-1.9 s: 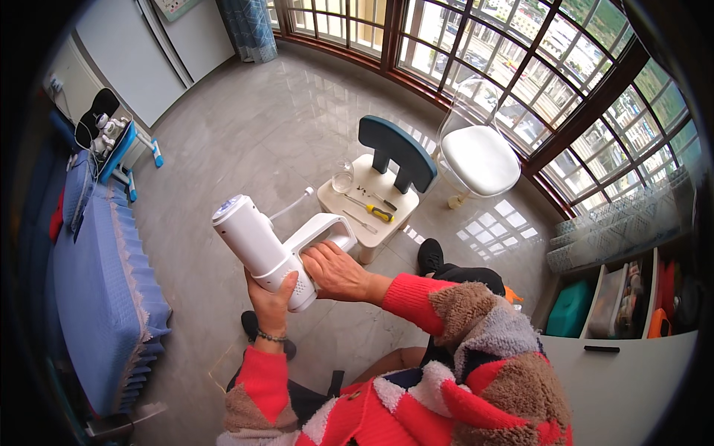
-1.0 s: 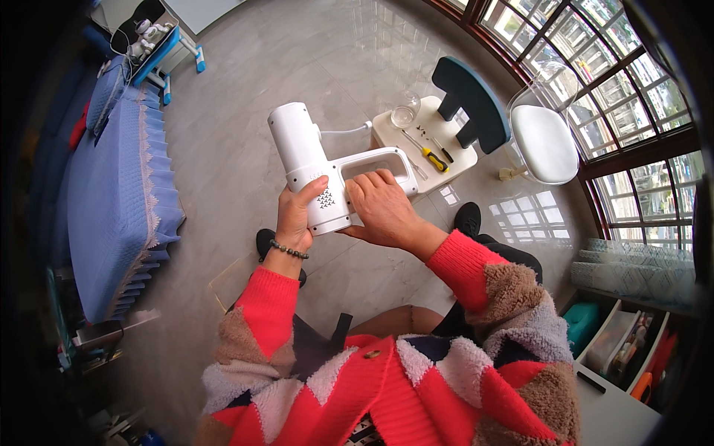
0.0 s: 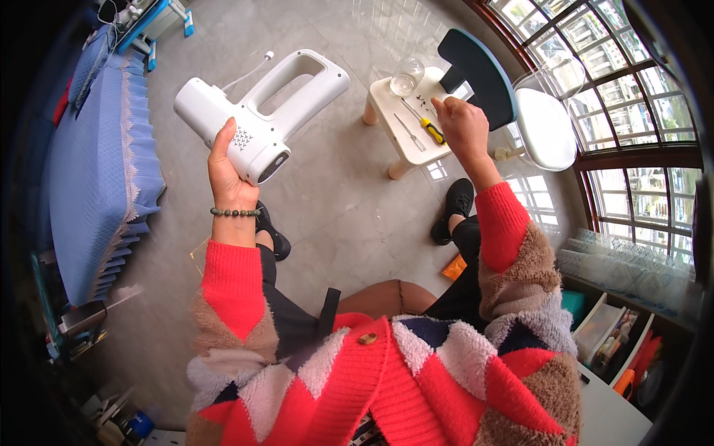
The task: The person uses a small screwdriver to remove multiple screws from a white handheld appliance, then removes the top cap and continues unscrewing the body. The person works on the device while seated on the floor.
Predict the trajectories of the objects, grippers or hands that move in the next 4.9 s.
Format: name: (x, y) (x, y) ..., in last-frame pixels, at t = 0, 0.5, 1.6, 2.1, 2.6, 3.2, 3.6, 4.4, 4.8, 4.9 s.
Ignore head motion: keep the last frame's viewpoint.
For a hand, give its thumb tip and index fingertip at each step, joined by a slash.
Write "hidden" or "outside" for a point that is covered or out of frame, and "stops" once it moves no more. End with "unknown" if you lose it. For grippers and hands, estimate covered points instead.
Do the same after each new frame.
white handheld spray gun: (238, 128) (253, 130) (272, 142) (274, 139) (282, 133) (342, 141) (355, 146) (358, 147) (303, 142) (295, 138)
left hand: (230, 121)/(236, 112) (256, 125)/(260, 120) (281, 138)/(281, 134) (283, 135)/(284, 129) (278, 124)/(292, 119) (361, 163)/(330, 140) (378, 168)/(338, 146) (374, 177)/(343, 154) (321, 151)/(307, 139) (314, 147)/(301, 137)
right hand: (436, 102)/(446, 114) (436, 104)/(435, 102) (428, 97)/(428, 96) (434, 99)/(435, 98) (435, 89)/(439, 87) (368, 155)/(369, 152) (365, 166)/(368, 162) (378, 156)/(381, 152) (463, 112)/(464, 113) (456, 123)/(458, 125)

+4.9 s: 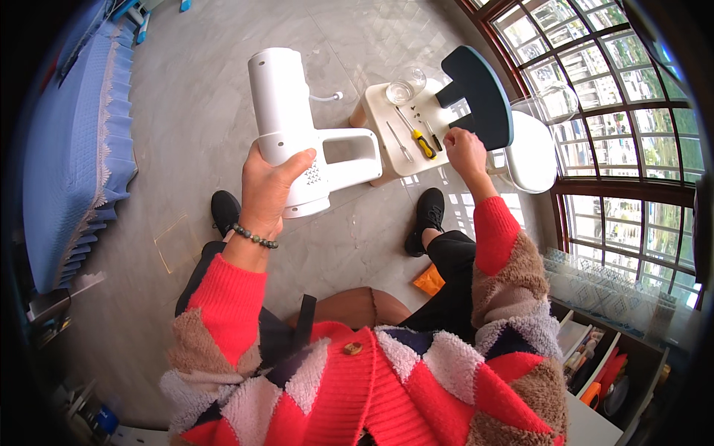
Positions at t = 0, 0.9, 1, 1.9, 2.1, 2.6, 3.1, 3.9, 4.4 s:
white handheld spray gun: (291, 139) (288, 139) (286, 139) (309, 162) (309, 161) (316, 163) (314, 164) (311, 155) (310, 156)
small clear-handled screwdriver: (399, 142) (409, 123) (438, 94) (379, 174) (374, 176) (369, 178) (365, 180) (363, 178) (354, 182)
left hand: (312, 152)/(296, 138) (307, 153)/(292, 131) (306, 157)/(293, 134) (327, 184)/(307, 160) (326, 184)/(303, 158) (332, 185)/(309, 159) (331, 187)/(302, 156) (328, 178)/(296, 145) (325, 177)/(290, 142)
right hand: (448, 139)/(449, 141) (417, 135)/(424, 136) (437, 122)/(438, 126) (385, 188)/(388, 183) (379, 191)/(384, 183) (369, 190)/(378, 184) (362, 194)/(374, 189) (355, 187)/(370, 183) (346, 183)/(350, 202)

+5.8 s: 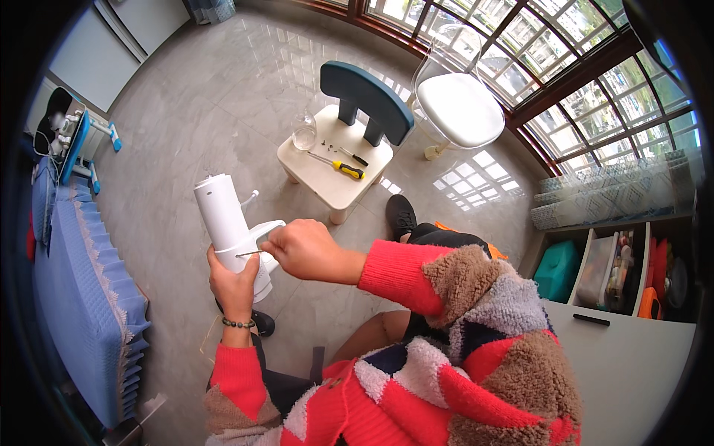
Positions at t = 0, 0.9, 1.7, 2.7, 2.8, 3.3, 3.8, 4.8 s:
white handheld spray gun: (234, 242) (230, 237) (239, 234) (256, 273) (258, 276) (263, 275) (264, 272) (256, 259)
small clear-handled screwdriver: (261, 251) (255, 246) (266, 242) (279, 270) (279, 273) (277, 277) (278, 279) (275, 267)
left hand: (253, 255)/(222, 240) (246, 250)/(215, 234) (255, 247)/(224, 235) (266, 288)/(255, 268) (268, 288)/(257, 270) (276, 287)/(262, 270) (281, 285)/(255, 266) (273, 271)/(241, 254)
right hand: (271, 250)/(280, 249) (264, 254)/(275, 241) (273, 247)/(279, 239) (287, 281)/(302, 270) (289, 282)/(301, 273) (300, 284)/(297, 278) (300, 288)/(301, 283) (277, 270)/(286, 262)

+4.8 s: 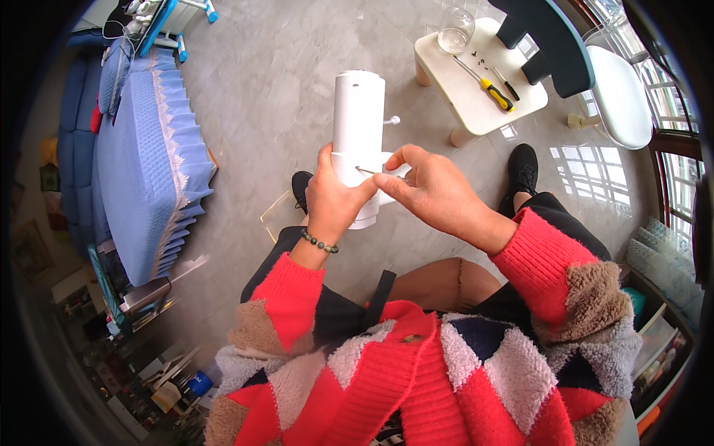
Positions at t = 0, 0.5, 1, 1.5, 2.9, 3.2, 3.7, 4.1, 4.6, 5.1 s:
white handheld spray gun: (358, 155) (362, 153) (348, 140) (343, 134) (347, 135) stops
small clear-handled screwdriver: (384, 175) (386, 168) (383, 158) (385, 152) (386, 153) (385, 161) (386, 155) (393, 165) (389, 159) (386, 152)
left hand: (376, 177)/(341, 144) (382, 175)/(346, 144) (367, 160)/(331, 135) (362, 156)/(323, 130) (367, 156)/(329, 128) (369, 160)/(329, 129) (368, 156)/(327, 125) (371, 157)/(330, 124) (370, 158)/(329, 127) (366, 153)/(325, 124)
right hand: (385, 181)/(399, 173) (394, 168)/(413, 173) (409, 168)/(413, 168) (388, 162)/(402, 156) (398, 164)/(411, 160) (393, 168)/(405, 172) (395, 166)/(412, 164) (389, 156)/(398, 174) (394, 155)/(401, 166) (393, 161)/(407, 159)

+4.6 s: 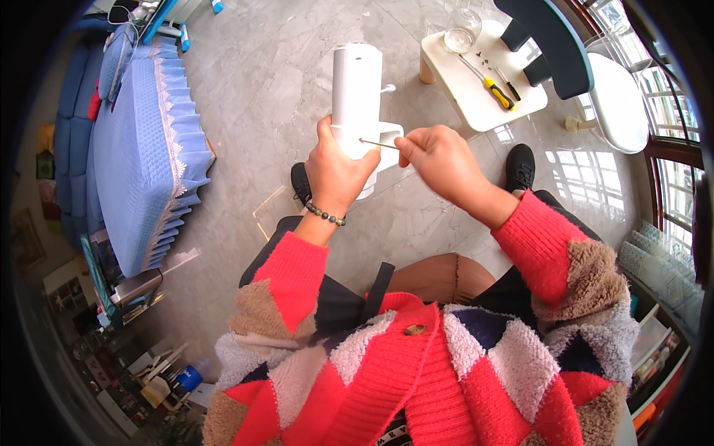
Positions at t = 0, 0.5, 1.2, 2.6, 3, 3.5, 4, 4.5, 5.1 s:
white handheld spray gun: (357, 127) (356, 122) (324, 113) (312, 114) (294, 108) (288, 106) (295, 104) (297, 105) (292, 98)
small clear-handled screwdriver: (396, 147) (393, 142) (443, 103) (482, 96) (486, 77) (467, 92) stops
left hand: (376, 147)/(337, 115) (373, 142)/(333, 112) (340, 123)/(321, 109) (302, 123)/(322, 102) (291, 110)/(301, 101) (288, 105)/(293, 97) (298, 107)/(300, 98) (301, 112)/(306, 99) (299, 112)/(306, 86)
right hand: (401, 143)/(408, 155) (400, 150)/(414, 148) (430, 96)/(419, 120) (421, 102)/(441, 131) (493, 85)/(490, 89) (483, 98)/(485, 97) (488, 85)/(495, 83) (495, 70)/(498, 72) (492, 39)/(494, 39)

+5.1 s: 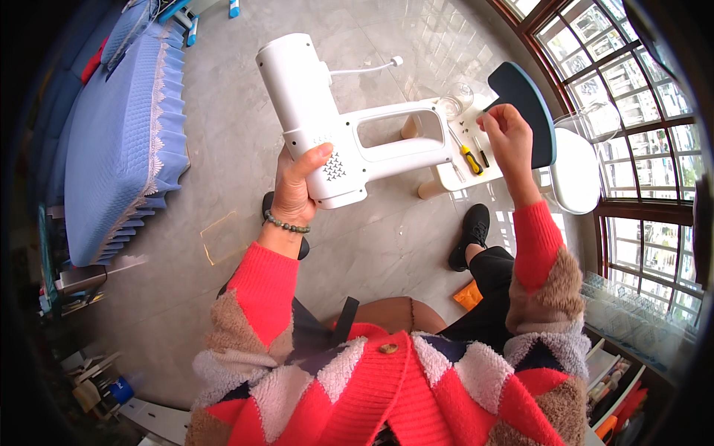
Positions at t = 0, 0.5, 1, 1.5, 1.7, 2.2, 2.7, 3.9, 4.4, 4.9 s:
white handheld spray gun: (318, 132) (360, 166) (351, 189) (339, 258) (333, 253) (331, 252) (364, 245) (374, 249) (368, 244) (365, 232)
tiny dark screw: hidden hidden (436, 177) hidden hidden hidden (394, 254) hidden hidden hidden
left hand: (327, 147)/(327, 123) (370, 188)/(369, 156) (359, 208)/(363, 186) (346, 270)/(344, 252) (338, 265)/(338, 248) (339, 263)/(335, 247) (376, 270)/(369, 238) (387, 268)/(380, 242) (378, 263)/(374, 242) (371, 251)/(371, 232)
right hand: (483, 117)/(485, 117) (405, 188)/(410, 188) (443, 191)/(451, 190) (430, 290)/(438, 280) (429, 286)/(437, 279) (420, 280)/(428, 274) (401, 256)/(407, 257) (402, 259)/(406, 261) (414, 242)/(417, 246) (491, 178)/(491, 179)

